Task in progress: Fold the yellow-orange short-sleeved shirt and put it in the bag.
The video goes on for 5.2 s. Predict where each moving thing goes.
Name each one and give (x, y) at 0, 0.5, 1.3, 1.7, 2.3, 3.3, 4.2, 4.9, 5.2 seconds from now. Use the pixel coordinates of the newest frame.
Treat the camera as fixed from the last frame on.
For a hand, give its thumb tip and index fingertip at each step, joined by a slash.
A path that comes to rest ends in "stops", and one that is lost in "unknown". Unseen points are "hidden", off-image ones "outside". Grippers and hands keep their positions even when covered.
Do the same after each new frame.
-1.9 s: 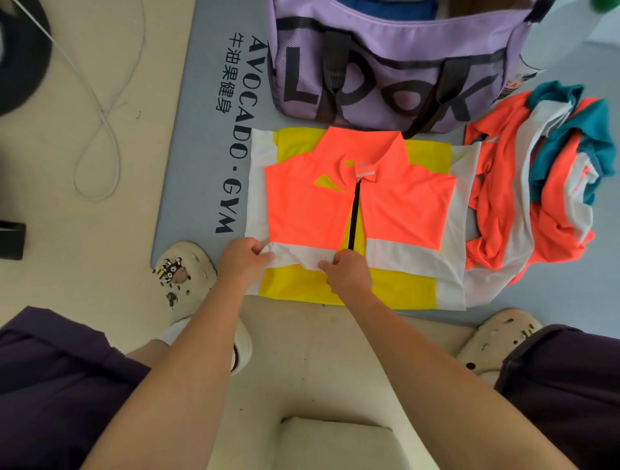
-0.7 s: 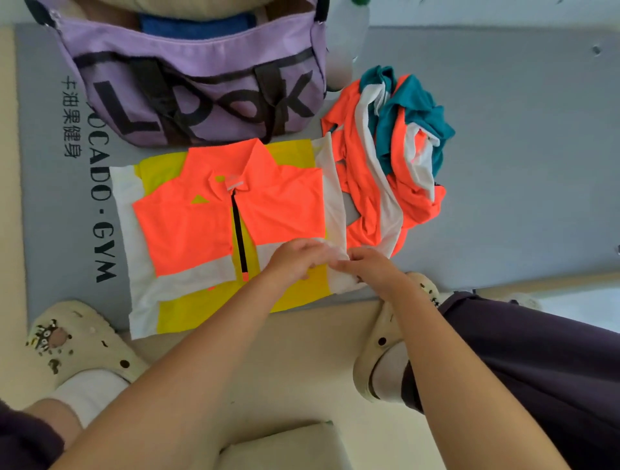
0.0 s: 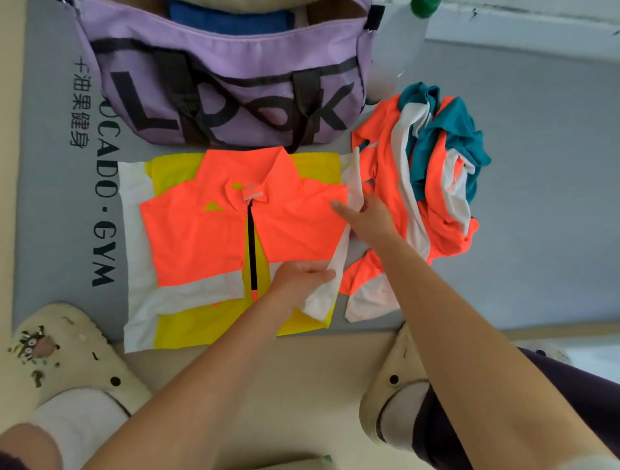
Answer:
yellow-orange short-sleeved shirt: (242, 248) (214, 252) (183, 254) (189, 254) (195, 252) (274, 250) (273, 247) (268, 249) (260, 252)
left hand: (333, 272)/(329, 266) (250, 291)/(249, 295) (148, 273)/(145, 285) (142, 273)/(129, 274) (156, 282)/(136, 290) (228, 218)/(189, 207) (196, 255)/(192, 259) (194, 246)/(192, 255) (187, 223)/(184, 237)
right hand: (333, 202)/(351, 209) (262, 187)/(272, 198) (128, 201)/(142, 203) (215, 203)/(226, 205) (241, 261)/(259, 272) (325, 200)/(338, 193) (220, 279)/(229, 271) (349, 243)/(359, 241) (324, 262)/(337, 278)

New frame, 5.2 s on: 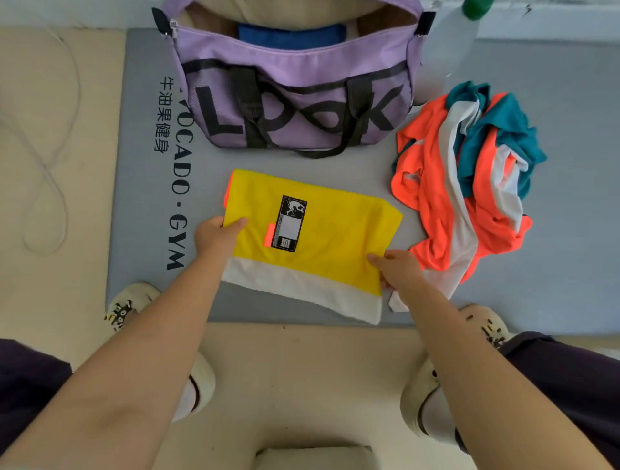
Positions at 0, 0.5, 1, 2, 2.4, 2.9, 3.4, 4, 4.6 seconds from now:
yellow-orange short-sleeved shirt: (308, 244) (289, 244) (304, 250) (305, 249) (310, 247) (318, 246) (310, 215) (316, 216) (315, 229)
left hand: (245, 217)/(242, 229) (232, 242)/(206, 255) (271, 245)/(258, 236) (268, 262)/(252, 276) (288, 253)/(273, 273) (297, 244)/(285, 232) (284, 217)/(279, 197) (270, 213)/(263, 210) (275, 209)/(274, 211)
right hand: (368, 256)/(381, 271) (339, 211)/(345, 210) (345, 226)/(364, 225) (336, 225)/(355, 207) (336, 234)/(353, 228) (358, 241)/(364, 239) (362, 217)/(357, 190) (361, 207)/(361, 192) (356, 195)/(358, 199)

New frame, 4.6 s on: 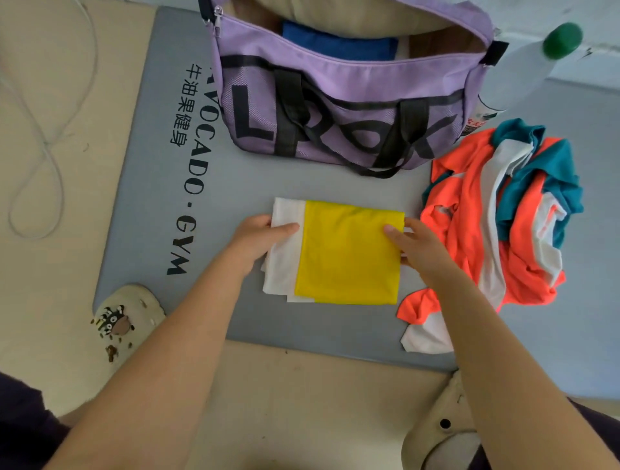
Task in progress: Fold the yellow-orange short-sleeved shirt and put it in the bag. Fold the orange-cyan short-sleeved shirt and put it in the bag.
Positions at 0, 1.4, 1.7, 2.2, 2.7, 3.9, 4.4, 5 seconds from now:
yellow-orange short-sleeved shirt: (334, 252) (359, 11) (354, 37) (339, 48) (334, 65) (336, 43) stops
orange-cyan short-sleeved shirt: (499, 218) (499, 218) (499, 218) (499, 218) (499, 218) (502, 227) outside hidden
left hand: (296, 226)/(293, 227) (308, 37)/(296, 15) (300, 55)/(292, 42) (291, 58)/(281, 33) (286, 45)/(279, 62) (440, 242)/(435, 249) outside unknown
right hand: (386, 223)/(385, 226) (409, 39)/(421, 21) (406, 49)/(404, 46) (398, 62)/(426, 5) (376, 67)/(387, 77) (508, 245)/(533, 251) outside unknown

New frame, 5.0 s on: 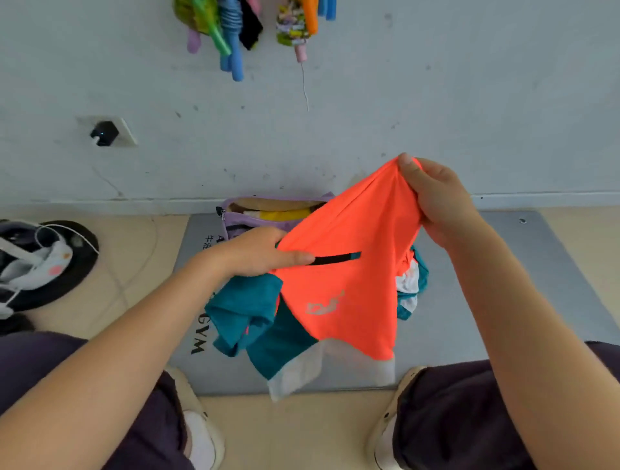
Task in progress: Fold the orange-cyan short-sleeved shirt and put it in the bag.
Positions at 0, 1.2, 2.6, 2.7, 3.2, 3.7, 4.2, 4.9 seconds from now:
orange-cyan short-sleeved shirt: (334, 286) (322, 280) (272, 283) (273, 280) (286, 294) (286, 275) (289, 303) (283, 305)
left hand: (317, 256)/(303, 266) (282, 256)/(287, 260) (241, 223)/(239, 240) (241, 230)/(212, 257) (237, 240)/(203, 258) (216, 221)/(220, 237) (238, 290)/(194, 282) (230, 298)/(213, 297)
right hand: (398, 157)/(387, 175) (338, 220)/(319, 235) (337, 246)/(346, 254) (342, 234)/(353, 241) (350, 233)/(370, 247) (375, 210)/(374, 221) (363, 275)/(384, 280) (352, 284)/(370, 288)

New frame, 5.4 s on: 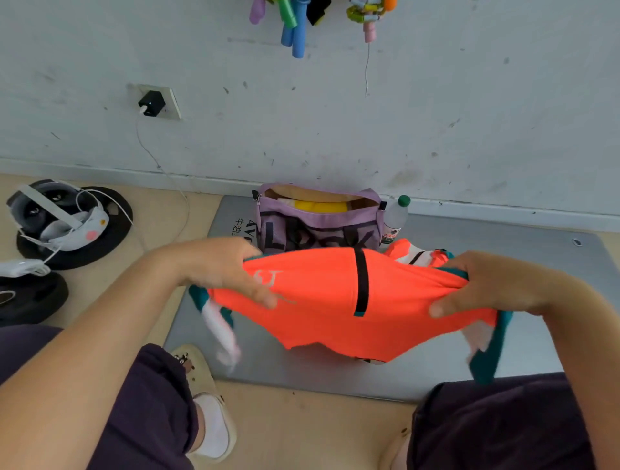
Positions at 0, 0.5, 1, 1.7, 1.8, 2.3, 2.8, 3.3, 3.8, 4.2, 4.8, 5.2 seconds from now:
orange-cyan short-sleeved shirt: (344, 305) (348, 294) (349, 272) (332, 369) (325, 380) (317, 344) (317, 352) (317, 353) (321, 335) (325, 318) (328, 287) (332, 294)
left hand: (275, 302)/(258, 288) (280, 205)/(280, 200) (279, 244)/(255, 256) (292, 298)/(274, 298) (292, 308)/(275, 308) (270, 274)/(264, 265) (268, 322)/(257, 325) (271, 311)/(268, 325) (255, 293)/(254, 295) (250, 276)/(251, 267) (242, 245)/(245, 247) (239, 249)/(242, 251)
right hand: (433, 311)/(438, 305) (435, 212)/(432, 212) (444, 263)/(437, 264) (373, 288)/(380, 290) (368, 302)/(374, 303) (385, 275)/(386, 268) (383, 336)/(395, 341) (380, 328)/(380, 341) (398, 299)/(392, 299) (407, 282)/(404, 275) (423, 256)/(422, 258) (425, 269)/(421, 272)

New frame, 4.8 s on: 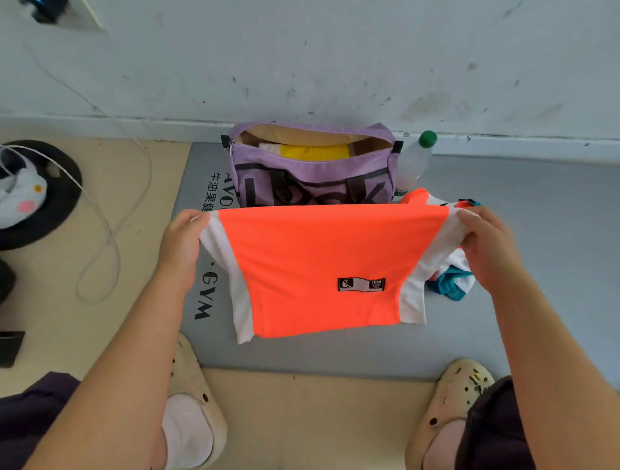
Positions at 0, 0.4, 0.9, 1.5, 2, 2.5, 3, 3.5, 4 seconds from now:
orange-cyan short-sleeved shirt: (329, 266) (334, 274) (324, 319) (323, 319) (324, 320) (328, 327) (324, 217) (321, 332) (319, 323)
left hand: (208, 217)/(213, 220) (206, 223)/(210, 225) (236, 248)/(234, 253) (278, 256)/(269, 250) (267, 263)/(258, 258) (257, 280)/(251, 274) (220, 182)/(212, 189) (256, 334)/(239, 333) (256, 295)/(246, 279)
right hand: (458, 219)/(456, 222) (457, 234)/(452, 240) (416, 249)/(415, 251) (371, 254)/(369, 242) (382, 260)/(386, 258) (402, 270)/(413, 273) (440, 192)/(449, 198) (390, 326)/(406, 335) (385, 295)/(398, 281)

